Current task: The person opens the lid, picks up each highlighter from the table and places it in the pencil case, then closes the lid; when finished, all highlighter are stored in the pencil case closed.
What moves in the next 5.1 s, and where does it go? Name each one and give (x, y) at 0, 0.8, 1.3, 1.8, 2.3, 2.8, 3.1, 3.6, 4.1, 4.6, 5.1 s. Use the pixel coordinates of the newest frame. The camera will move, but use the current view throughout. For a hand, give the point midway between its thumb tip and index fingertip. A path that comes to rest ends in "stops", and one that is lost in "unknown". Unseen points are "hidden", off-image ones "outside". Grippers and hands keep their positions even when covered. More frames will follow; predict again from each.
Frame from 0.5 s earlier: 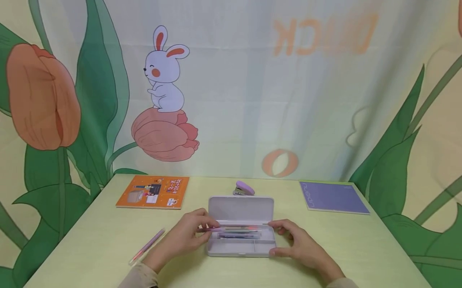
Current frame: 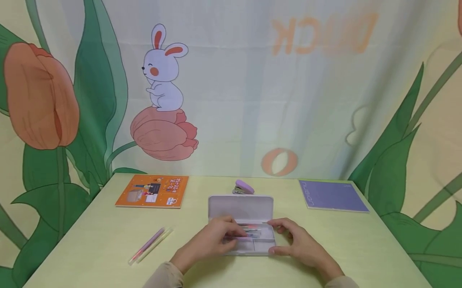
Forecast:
purple highlighter: (147, 246) (147, 246) (147, 246) (147, 246) (147, 246) (151, 247) (151, 247) (148, 240) (168, 223) (219, 231) (234, 240)
left hand: (239, 231) (224, 219) (187, 212) (163, 222) (159, 228) (162, 228) (163, 229) (162, 229) (181, 217) (222, 225) (237, 234)

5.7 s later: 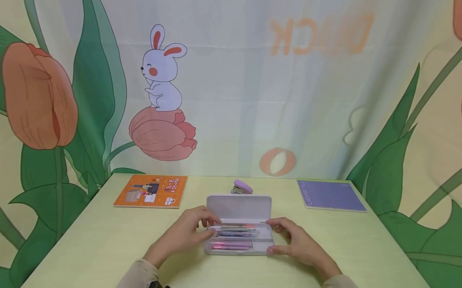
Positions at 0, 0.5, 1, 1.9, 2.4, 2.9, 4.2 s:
pale yellow highlighter: hidden hidden (158, 245) (164, 242) (181, 234) (220, 231) (230, 243)
left hand: (218, 221) (183, 226) (170, 236) (173, 235) (191, 226) (220, 225) (209, 218)

